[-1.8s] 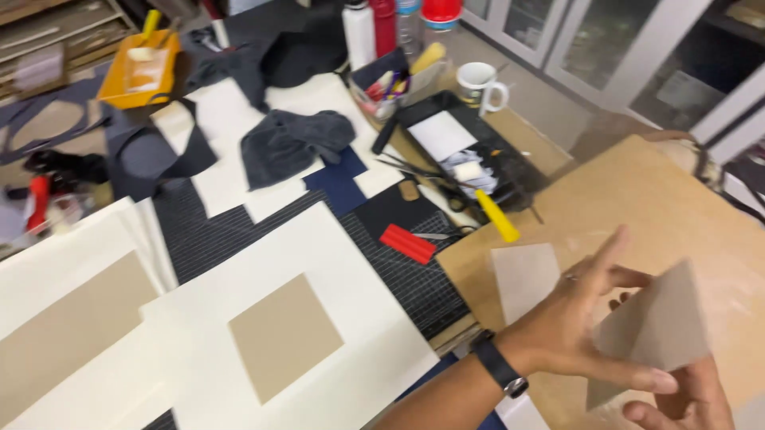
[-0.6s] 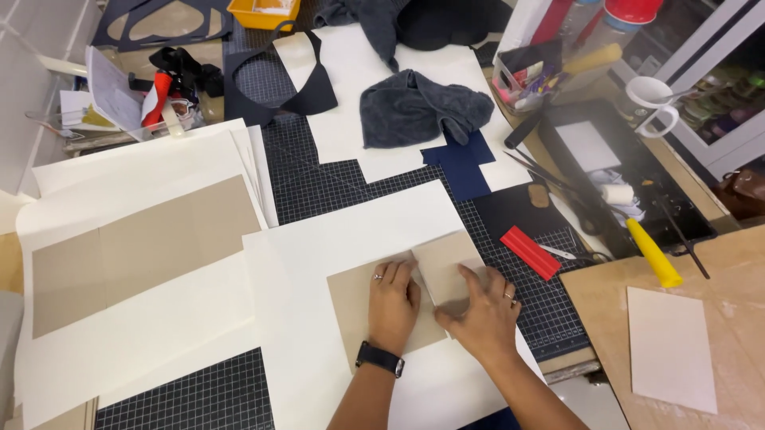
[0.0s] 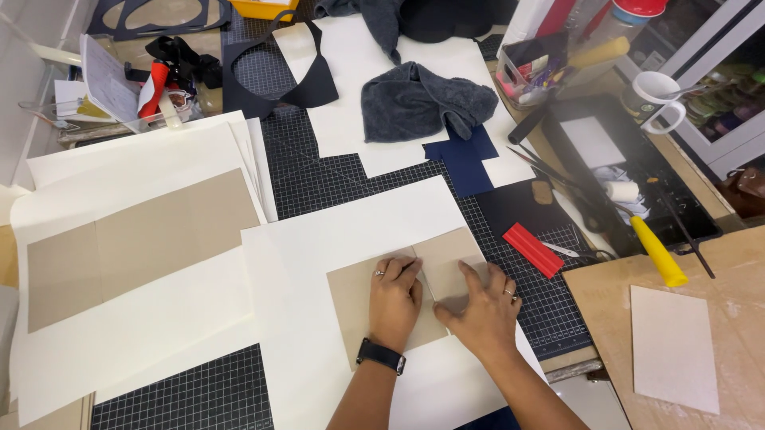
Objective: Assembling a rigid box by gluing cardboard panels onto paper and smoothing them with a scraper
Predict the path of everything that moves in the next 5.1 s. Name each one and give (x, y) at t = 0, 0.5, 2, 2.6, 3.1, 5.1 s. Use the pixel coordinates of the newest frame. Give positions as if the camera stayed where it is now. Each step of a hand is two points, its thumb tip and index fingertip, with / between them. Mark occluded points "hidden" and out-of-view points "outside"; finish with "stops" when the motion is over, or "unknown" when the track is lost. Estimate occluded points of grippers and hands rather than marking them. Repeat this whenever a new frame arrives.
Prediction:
large white paper sheet: (382, 325) (382, 325) (382, 325) (382, 325) (382, 325) (353, 389)
wide tan cardboard panel: (382, 307) (382, 307) (382, 307) (382, 307) (382, 307) (366, 364)
narrow tan cardboard panel: (457, 278) (457, 278) (458, 279) (458, 279) (458, 279) outside
left hand: (410, 278)/(420, 260) (409, 278)/(420, 260) (437, 292)/(424, 265) (442, 300)/(423, 264) (445, 296)/(433, 257) outside
right hand: (437, 310)/(462, 265) (436, 309)/(461, 263) (442, 310)/(459, 261) (480, 280)/(485, 249) (469, 292)/(474, 243) (448, 363)/(441, 312)

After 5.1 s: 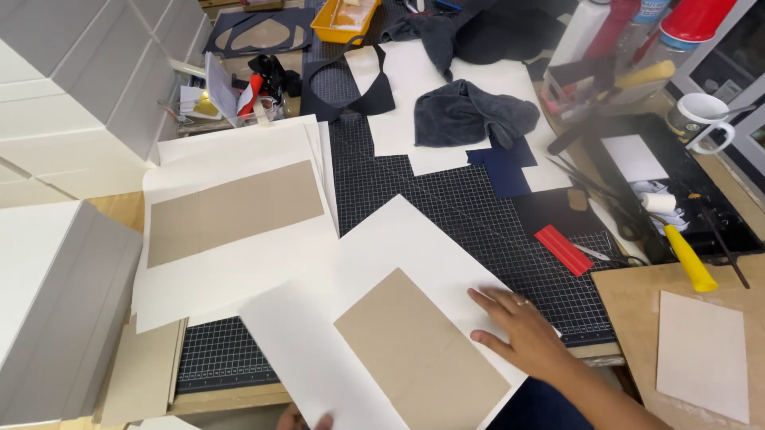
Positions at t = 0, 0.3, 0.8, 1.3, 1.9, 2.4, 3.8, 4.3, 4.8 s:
large white paper sheet: (388, 346) (390, 333) (406, 288) (411, 284) stops
wide tan cardboard panel: (400, 332) (387, 316) (404, 274) (410, 278) stops
narrow tan cardboard panel: (457, 397) (390, 397) (356, 314) (343, 294) stops
narrow tan cardboard panel: (702, 354) (702, 354) (702, 354) (702, 354) (705, 356) (708, 365) (591, 307) (509, 271) (475, 263)
left hand: (338, 407)/(332, 388) (299, 329)/(300, 307) (355, 192)/(370, 182) (627, 349)/(620, 314) (712, 400)/(637, 329) (764, 425)/(630, 319) (594, 348)/(534, 280) (422, 249)/(426, 230) (428, 264)/(436, 247)
right hand: (473, 334)/(472, 291) (465, 391)/(466, 338) (414, 399)/(412, 361) (705, 357)/(732, 331) (759, 384)/outside outside/(748, 385) (614, 317)/(593, 266) (487, 282)/(514, 238) (453, 272)/(483, 241)

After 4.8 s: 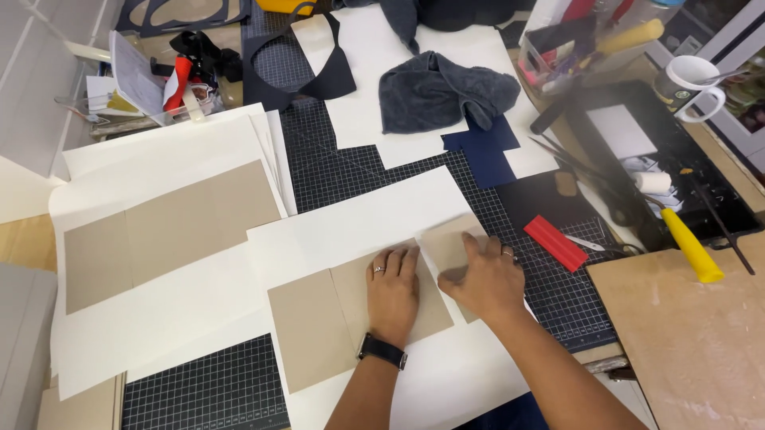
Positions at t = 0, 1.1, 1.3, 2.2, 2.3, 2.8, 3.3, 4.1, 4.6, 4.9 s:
left hand: (410, 270)/(416, 250) (416, 270)/(423, 253) (415, 270)/(423, 252) (413, 272)/(421, 251) (412, 272)/(421, 251) (445, 285)/(425, 253) (444, 285)/(425, 253) (448, 302)/(429, 253) (460, 318)/(430, 252) (461, 317)/(429, 252)
right hand: (438, 278)/(468, 239) (432, 278)/(462, 243) (431, 280)/(461, 243) (441, 285)/(461, 243) (440, 285)/(460, 242) (462, 277)/(472, 227) (495, 259)/(495, 233) (478, 282)/(475, 244) (502, 290)/(479, 231) (505, 305)/(469, 238)

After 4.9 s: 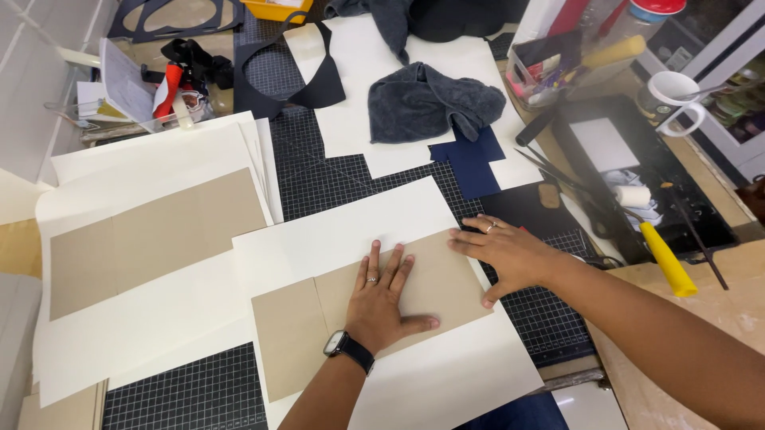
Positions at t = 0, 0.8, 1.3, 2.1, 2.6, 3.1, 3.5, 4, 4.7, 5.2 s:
large white paper sheet: (377, 315) (377, 315) (377, 315) (377, 315) (376, 314) (385, 333) (434, 281) (402, 319) stops
wide tan cardboard panel: (373, 306) (373, 306) (373, 306) (373, 306) (369, 310) (371, 357) hidden hidden hidden hidden
narrow tan cardboard panel: (292, 338) (292, 338) (292, 338) (292, 332) (292, 327) (277, 360) hidden hidden hidden hidden
narrow tan cardboard panel: (447, 279) (447, 279) (447, 279) (447, 279) (445, 290) (479, 350) hidden hidden hidden hidden
red plastic scraper: (535, 251) (535, 251) (535, 251) (535, 251) (530, 248) (536, 240) (588, 246) (527, 254) (448, 267) (463, 303)
left hand: (440, 325)/(411, 260) (443, 328)/(412, 255) (400, 135)/(395, 110) (334, 137)/(338, 115) (423, 412)/(425, 402) outside/(427, 416) (349, 161)/(396, 74) (440, 309)/(427, 274) (429, 368)/(415, 328) (447, 390)/(432, 348)
right hand: (484, 313)/(451, 247) (452, 183)/(451, 145) (462, 122)/(463, 116) (471, 135)/(460, 105) (524, 255)/(536, 226) (537, 254)/(545, 230) (543, 252)/(544, 225) (532, 265)/(530, 252) (463, 273)/(450, 261) (492, 313)/(455, 304)

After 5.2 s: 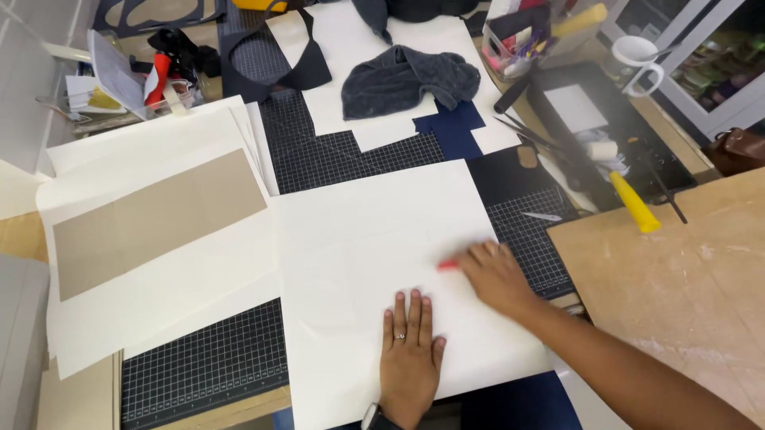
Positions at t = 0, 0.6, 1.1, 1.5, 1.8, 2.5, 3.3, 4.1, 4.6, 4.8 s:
red plastic scraper: (454, 263) (467, 239) (469, 292) (366, 294) (340, 259) (317, 289) (315, 334) (336, 339) (354, 311) (346, 239)
left hand: (444, 336)/(428, 298) (459, 329)/(447, 290) (458, 333)/(440, 295) (406, 369)/(376, 331) (327, 339)/(298, 309) (405, 394)/(375, 347) (400, 391)/(380, 357) stops
right hand: (480, 268)/(446, 263) (489, 241)/(460, 236) (484, 295)/(473, 287) (385, 298)/(366, 288) (357, 263)/(345, 254) (338, 286)/(310, 282) (336, 332)/(316, 327) (351, 336)/(339, 336) (380, 307)/(350, 309) (357, 242)/(353, 236)

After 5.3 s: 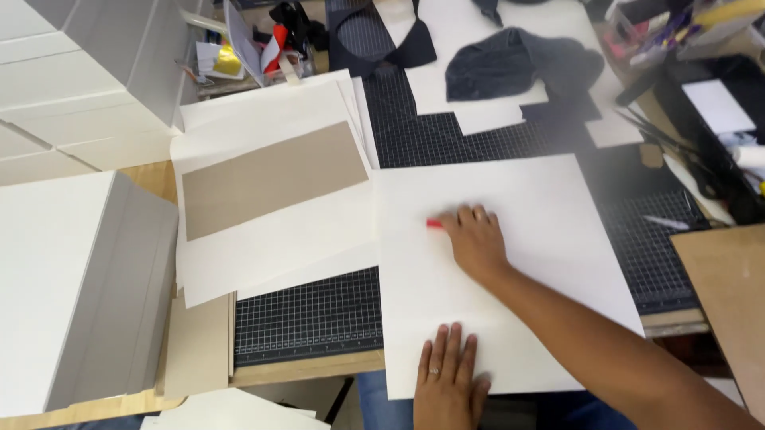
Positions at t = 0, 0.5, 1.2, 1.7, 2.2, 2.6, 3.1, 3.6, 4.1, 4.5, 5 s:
red plastic scraper: (440, 222) (403, 244) (387, 254) (396, 316) (525, 307) (625, 301) (547, 235) (536, 229) (554, 279) (563, 293) (556, 281)
left hand: (487, 377)/(474, 336) (484, 376)/(469, 339) (447, 382)/(434, 342) (445, 373)/(436, 340) (442, 373)/(437, 336) (438, 370)/(431, 337) (536, 258)/(525, 227) (527, 255)/(520, 227) stops
right hand: (462, 229)/(441, 219) (429, 250)/(406, 238) (412, 263)/(395, 251) (416, 326)/(407, 314) (558, 312)/(532, 299) (661, 312)/(640, 293) (558, 239)/(553, 237) (552, 234)/(544, 232) (573, 283)/(560, 278) (582, 299)/(570, 295) (575, 282)/(562, 279)

